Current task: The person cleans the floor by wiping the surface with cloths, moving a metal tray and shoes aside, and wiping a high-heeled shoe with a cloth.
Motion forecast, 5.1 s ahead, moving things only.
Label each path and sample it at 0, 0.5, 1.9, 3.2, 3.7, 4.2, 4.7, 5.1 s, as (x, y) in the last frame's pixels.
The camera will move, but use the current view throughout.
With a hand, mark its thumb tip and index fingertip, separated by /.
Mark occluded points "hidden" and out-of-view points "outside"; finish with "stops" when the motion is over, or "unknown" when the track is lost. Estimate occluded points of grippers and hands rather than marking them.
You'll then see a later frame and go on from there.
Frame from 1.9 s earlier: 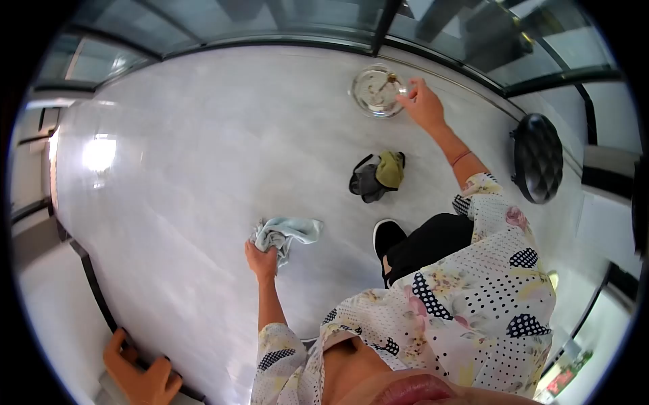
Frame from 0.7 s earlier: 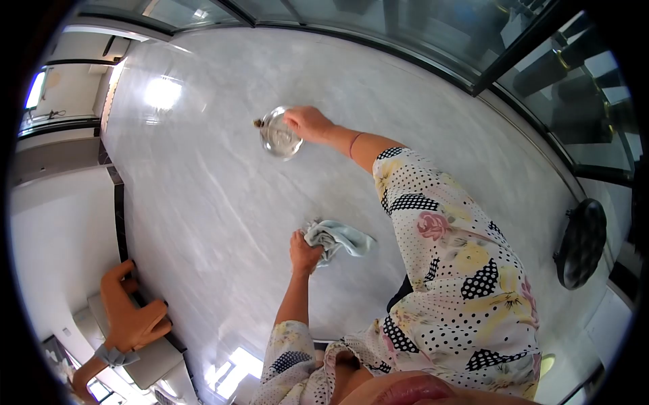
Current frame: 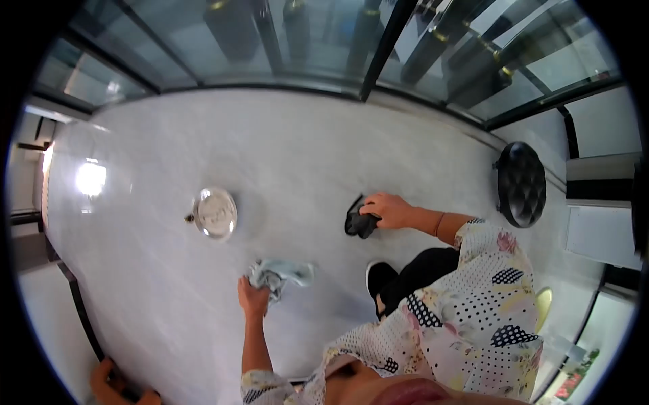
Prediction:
light blue cloth: (278, 276) (273, 243) (272, 247) (273, 248) (272, 247) (275, 248) (303, 281) (266, 324)
dark gray and olive green cloth: (361, 218) (233, 95) (277, 105) (288, 119) (461, 163) (354, 249) (271, 162) (348, 300)
left hand: (266, 286)/(249, 276) (264, 250)/(247, 239) (264, 254)/(247, 243) (263, 255)/(244, 246) (262, 255)/(245, 245) (263, 256)/(245, 246) (296, 298)/(281, 290) (265, 326)/(253, 328)
right hand: (377, 224)/(363, 214) (257, 97)/(243, 89) (291, 115)/(289, 104) (289, 138)/(278, 128) (457, 154)/(458, 145) (360, 259)/(349, 261) (268, 178)/(258, 178) (304, 292)/(300, 287)

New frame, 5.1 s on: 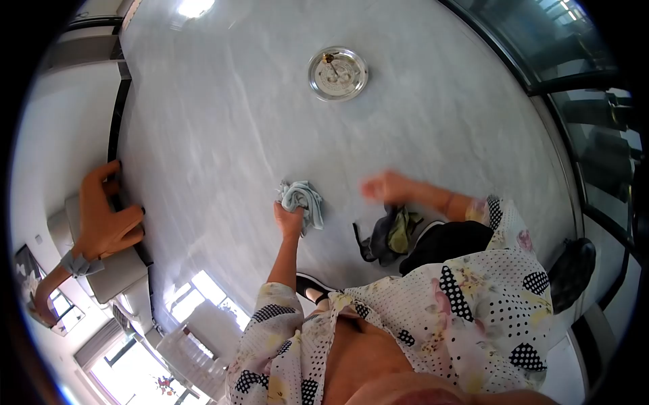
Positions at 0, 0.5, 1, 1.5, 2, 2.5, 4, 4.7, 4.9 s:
round metal tray with gold center handle: (338, 74) (355, 72) (426, 25) (412, 18) stops
light blue cloth: (301, 201) (302, 203) (302, 202) (302, 202) (303, 205) (297, 205) (299, 155) (360, 125) (358, 122)
dark gray and olive green cloth: (389, 235) (389, 235) (389, 235) (419, 200) (430, 100) (474, 234) (439, 115) (484, 131) (446, 67)
left hand: (299, 203)/(286, 198) (299, 203)/(285, 196) (298, 203)/(283, 196) (299, 203)/(284, 196) (303, 201)/(288, 191) (292, 204)/(284, 185) (287, 158)/(288, 145) (363, 139)/(362, 120) (361, 139)/(359, 120)
right hand: (367, 197)/(366, 190) (386, 61)/(386, 77) (438, 47)/(449, 36) (437, 178)/(434, 177) (430, 118)/(437, 99) (463, 244)/(480, 235) (441, 123)/(443, 107) (491, 136)/(495, 121) (451, 70)/(450, 59)

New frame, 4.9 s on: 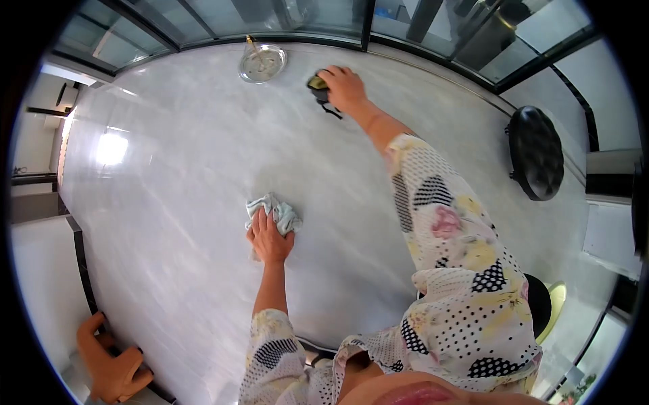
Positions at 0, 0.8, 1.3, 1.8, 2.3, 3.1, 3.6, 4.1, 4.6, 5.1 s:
light blue cloth: (273, 215) (275, 215) (271, 189) (269, 187) (270, 190) (267, 188) (268, 189) (272, 190) (270, 189) (263, 186)
dark gray and olive green cloth: (321, 87) (465, 114) (450, 146) (448, 135) (448, 135) (448, 135) (448, 135) (442, 142) (413, 109) (309, 46)
left hand: (287, 230)/(272, 212) (289, 230)/(272, 213) (278, 201)/(264, 187) (281, 200)/(267, 182) stops
right hand: (331, 88)/(321, 77) (467, 119)/(472, 105) (455, 146)/(450, 137) (296, 59)/(287, 49) (336, 72)/(336, 60) (277, 79)/(284, 81) (291, 104)/(292, 105) (446, 127)/(451, 131) (414, 65)/(421, 82) outside

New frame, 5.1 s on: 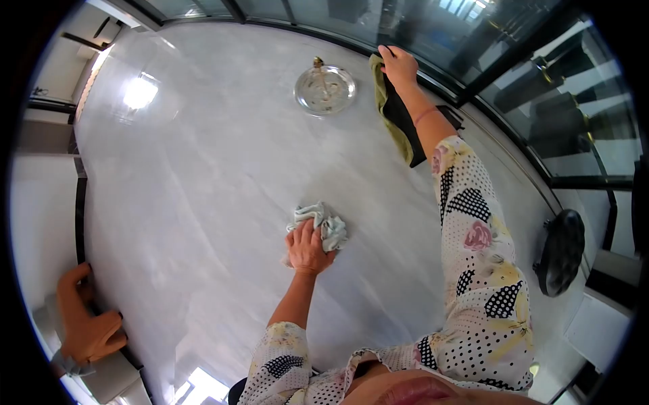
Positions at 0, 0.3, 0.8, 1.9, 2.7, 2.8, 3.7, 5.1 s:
light blue cloth: (319, 225) (323, 230) (327, 225) (328, 225) (331, 226) (337, 210) (381, 69) (416, 156)
dark gray and olive green cloth: (398, 113) (383, 85) (457, 136) (537, 240) stops
left hand: (332, 245)/(322, 224) (337, 252)/(328, 230) (340, 246)/(331, 224) (340, 246)/(330, 224) (342, 241)/(332, 220) (345, 222)/(333, 206) (388, 81)/(376, 67) (417, 109)/(415, 97)
right hand: (378, 46)/(380, 50) (357, 28)/(358, 29) (425, 95)/(428, 77) (380, 119)/(399, 99) (463, 159)/(472, 142) (466, 162)/(475, 144) (464, 162)/(473, 142) (474, 161)/(482, 151)

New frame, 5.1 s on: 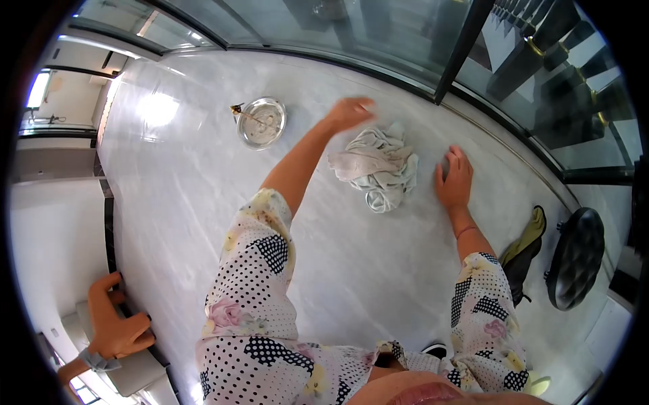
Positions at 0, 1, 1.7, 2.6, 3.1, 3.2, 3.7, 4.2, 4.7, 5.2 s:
light blue cloth: (376, 166) (376, 166) (377, 151) (412, 285) (326, 181) (346, 170) (317, 98) (406, 214) (365, 183) (374, 296)
left hand: (372, 118)/(372, 103) (344, 88)/(340, 72) (353, 146)/(355, 123) (398, 285)/(412, 269) (327, 183)/(315, 164) (347, 191)/(332, 157) (305, 85)/(294, 76) (403, 221)/(416, 199) (369, 187)/(362, 155) (368, 294)/(365, 271)

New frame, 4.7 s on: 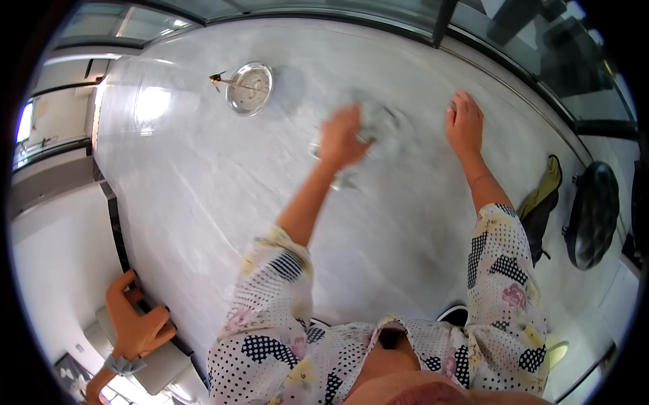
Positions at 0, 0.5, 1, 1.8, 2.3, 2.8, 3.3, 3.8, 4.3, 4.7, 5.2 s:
light blue cloth: (365, 137) (386, 257) (330, 200) (287, 172) (464, 113) (466, 271) (503, 319) (503, 319) (503, 319) (503, 319) hidden
dark gray and olive green cloth: (540, 207) (540, 207) (540, 207) (540, 207) (540, 207) (540, 207) (540, 207) (540, 207) (569, 253) (558, 185) (492, 75)
left hand: (370, 140)/(359, 107) (380, 257)/(374, 232) (346, 206)/(332, 197) (294, 230)/(282, 220) (290, 233)/(279, 222) (307, 221)/(303, 222) unknown
right hand: (450, 110)/(453, 101) (449, 114)/(457, 99) (383, 237)/(389, 211) (276, 199)/(263, 175) (458, 104)/(464, 82) (463, 263)/(466, 234) (504, 254)/(502, 254) (532, 242)/(540, 226) (586, 252)/(586, 249) (580, 173)/(578, 172) (461, 53)/(461, 46)

